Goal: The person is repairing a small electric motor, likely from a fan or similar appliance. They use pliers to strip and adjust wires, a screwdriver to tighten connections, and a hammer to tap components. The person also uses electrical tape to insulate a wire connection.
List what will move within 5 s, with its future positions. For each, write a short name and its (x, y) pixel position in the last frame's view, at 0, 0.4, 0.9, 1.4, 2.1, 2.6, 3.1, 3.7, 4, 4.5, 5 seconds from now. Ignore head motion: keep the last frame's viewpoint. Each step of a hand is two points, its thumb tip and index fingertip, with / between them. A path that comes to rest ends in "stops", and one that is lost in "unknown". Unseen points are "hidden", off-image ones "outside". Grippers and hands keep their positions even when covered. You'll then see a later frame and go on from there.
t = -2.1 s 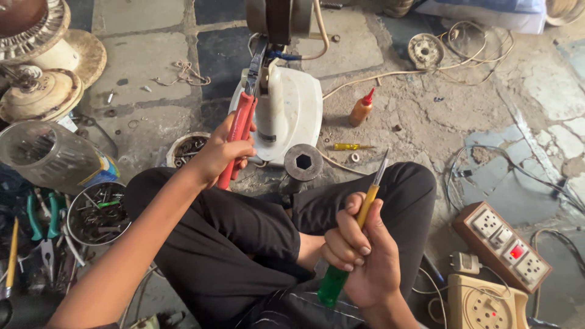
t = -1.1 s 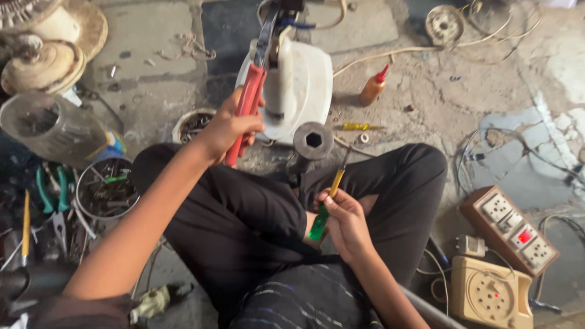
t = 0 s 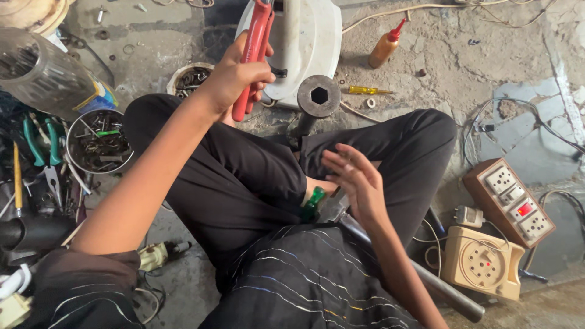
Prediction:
red-handled pliers: (256, 38) (254, 51) (243, 97) (258, 31) (264, 34) (264, 35) (258, 37) (264, 38) (259, 34) (260, 26) (262, 32)
green screwdriver handle: (313, 203) hidden hidden hidden (322, 87) hidden hidden hidden (328, 105) stops
yellow-sleeved screwdriver shaft: (352, 163) (359, 166) (279, 207) (299, 174) (349, 92) (327, 98) hidden hidden hidden hidden hidden
flanged metal pipe with hex hole: (313, 110) (313, 110) (313, 110) (313, 110) (313, 110) (313, 110) (315, 114) (322, 112) (469, 80) (492, 137) (458, 147)
left hand: (272, 74)/(268, 53) (272, 74)/(268, 53) (271, 68)/(268, 74) (271, 65)/(266, 48) (276, 74)/(270, 55) (276, 74)/(269, 56) (276, 72)/(272, 47) (280, 74)/(278, 48) (272, 73)/(269, 48) stops
right hand: (350, 165)/(344, 153) (367, 159)/(364, 152) (292, 209)/(288, 203) (275, 216)/(271, 210) (318, 95)/(323, 67) (316, 104)/(320, 89) (301, 125)/(315, 95) (305, 112)/(312, 100) (480, 87)/(475, 77) (495, 104)/(508, 118) (453, 111)/(465, 132)

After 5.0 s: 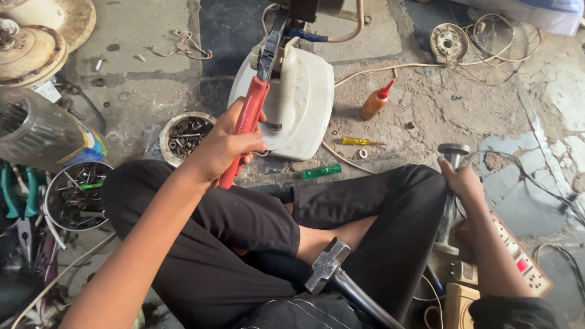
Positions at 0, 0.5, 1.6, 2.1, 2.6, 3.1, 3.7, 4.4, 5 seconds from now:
red-handled pliers: (251, 107) (253, 105) (258, 98) stops
green screwdriver handle: (321, 171) (321, 171) (377, 210) (389, 214) stops
yellow-sleeved screwdriver shaft: hidden hidden (392, 214) (412, 217) (433, 237) (385, 280) (368, 283) (402, 246) (407, 232)
flanged metal pipe with hex hole: (451, 199) (467, 211) stops
left hand: (262, 142)/(261, 120) (266, 141)/(264, 120) (271, 135)/(268, 111) (269, 136)/(268, 111) (268, 132)/(267, 108) (270, 133)/(272, 100) (270, 129)/(269, 102) (273, 134)/(270, 107) (273, 134)/(274, 95)
right hand: (441, 161)/(455, 179) (359, 169)/(360, 158) (383, 218)/(386, 211) (417, 228)/(415, 227) (455, 238)/(454, 236) (419, 297)/(412, 296) (371, 289)/(373, 275) (404, 255)/(398, 245) (409, 244)/(408, 228)

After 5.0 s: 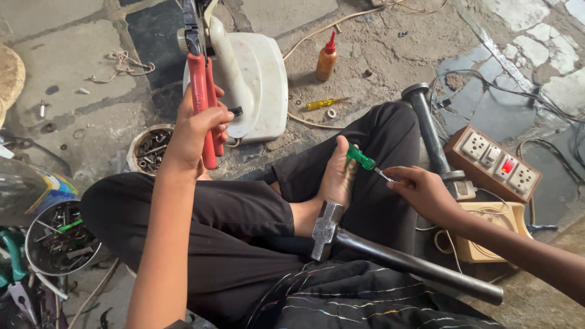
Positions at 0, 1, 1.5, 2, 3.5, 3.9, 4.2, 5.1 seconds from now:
red-handled pliers: (201, 84) (202, 85) (200, 88) (198, 91) (185, 101) (191, 101) (190, 98) (189, 106)
green screwdriver handle: (361, 158) (358, 163) (356, 161) (358, 163) outside outside outside outside
yellow-sleeved screwdriver shaft: (386, 176) (376, 184) (370, 180) (369, 182) outside (279, 7) (278, 6) outside
left hand: (226, 113)/(218, 79) (227, 113)/(220, 86) (225, 116)/(218, 95) (223, 117)/(215, 98) (210, 128)/(205, 111) stops
right hand: (389, 186)/(385, 172) (372, 198)/(388, 195) (370, 189)/(379, 190) (362, 181)/(378, 176) outside (338, 19)/outside (337, 16)/outside (313, 5)/outside

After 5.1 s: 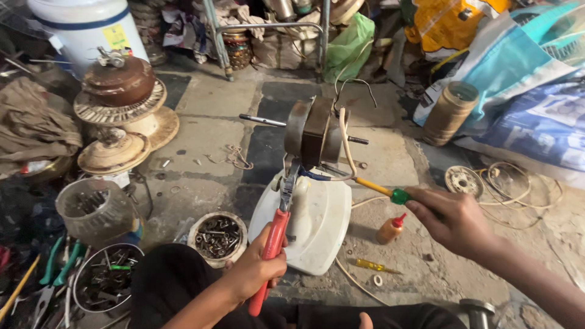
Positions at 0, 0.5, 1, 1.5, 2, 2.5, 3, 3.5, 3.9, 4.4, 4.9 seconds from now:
red-handled pliers: (276, 235) (276, 235) (273, 217) (290, 268) (309, 327) (288, 302) (322, 286) (332, 282) (332, 301) (330, 303) (327, 309)
green screwdriver handle: (413, 202) (426, 209) (436, 204) (366, 203) (396, 238) (363, 278) (336, 285) (349, 291) (348, 297) (345, 294) (341, 291)
yellow-sleeved screwdriver shaft: (367, 184) (376, 189) (395, 187) (330, 194) (386, 199) (359, 244) (338, 260) (358, 268) (354, 269) (350, 267) (343, 268)
fan motor on white stand: (314, 133) (314, 133) (314, 133) (314, 133) (314, 133) (314, 133) (314, 133) (314, 133) (314, 133) (321, 145) (321, 145)
left hand: (285, 262)/(286, 244) (281, 265)/(285, 242) (279, 252)/(284, 226) outside outside/(303, 325) (297, 318)/(295, 302) (315, 295)/(315, 275) (333, 295)/(319, 295) (289, 172)/(276, 125) (328, 164)/(315, 112) (338, 163)/(325, 112)
right hand: (411, 206)/(407, 191) (411, 214)/(420, 200) (422, 210)/(443, 201) (376, 214)/(379, 202) (393, 236)/(392, 236) (355, 277)/(356, 275) (325, 271)/(333, 265) (331, 280)/(333, 279) (329, 290)/(337, 288) stops

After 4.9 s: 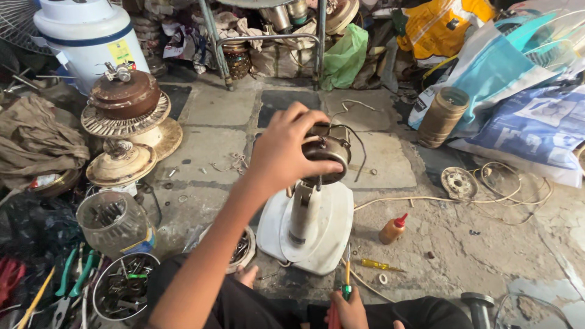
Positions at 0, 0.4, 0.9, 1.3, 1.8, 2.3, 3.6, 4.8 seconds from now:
green screwdriver handle: (346, 293) (350, 290) (432, 265) (411, 239) (415, 227) (431, 186) (414, 172) (405, 170)
yellow-sleeved screwdriver shaft: (347, 271) (346, 269) (385, 218) (373, 188) (383, 178) (386, 159) (378, 153) (373, 152)
left hand: (339, 171)/(324, 123) (342, 166)/(335, 119) (333, 124)/(337, 128) (336, 125)/(339, 130) (343, 122)/(345, 124) (319, 115)/(323, 121) (312, 123)/(316, 127) (312, 120)/(308, 113)
right hand: (332, 292)/(339, 292) (341, 286)/(349, 290) (419, 269)/(426, 236) (399, 240)/(409, 208) (402, 228)/(412, 198) (411, 193)/(432, 182) (401, 179)/(417, 182) (397, 173)/(413, 176)

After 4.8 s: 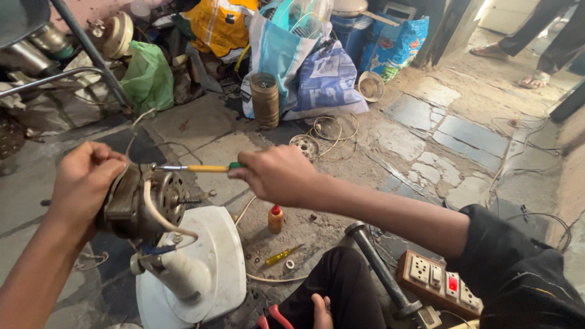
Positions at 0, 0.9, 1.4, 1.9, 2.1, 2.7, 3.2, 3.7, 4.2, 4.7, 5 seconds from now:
green screwdriver handle: (239, 169) (263, 243) (256, 228) (250, 225) (249, 222) (251, 231) (250, 237) (250, 226) (245, 224) (239, 221) (238, 218)
yellow-sleeved screwdriver shaft: (201, 168) (235, 234) (215, 224) (212, 220) (212, 217) (212, 226) (211, 229) (215, 222) (203, 225) (207, 224) (208, 219)
fan motor on white stand: (144, 201) (148, 185) (150, 187) (152, 186) (152, 182) (153, 188) (150, 187) (153, 185) (138, 197) (148, 191) (146, 187)
left hand: (121, 163)/(112, 159) (132, 144)/(147, 146) (135, 137)/(152, 153) (133, 134)/(154, 152) (134, 130)/(155, 148) (131, 134)/(153, 152) (129, 135)/(153, 153) (133, 134)/(154, 153) (121, 137)/(145, 156) (123, 131)/(150, 157) (117, 128)/(150, 145)
right hand: (233, 176)/(250, 171) (258, 237)/(264, 240) (246, 235)/(251, 221) (239, 232)/(243, 218) (238, 230)/(242, 216) (240, 241)/(242, 223) (240, 245)/(242, 228) (242, 236)/(241, 216) (243, 235)/(234, 217) (236, 232)/(239, 212) (237, 230)/(236, 213)

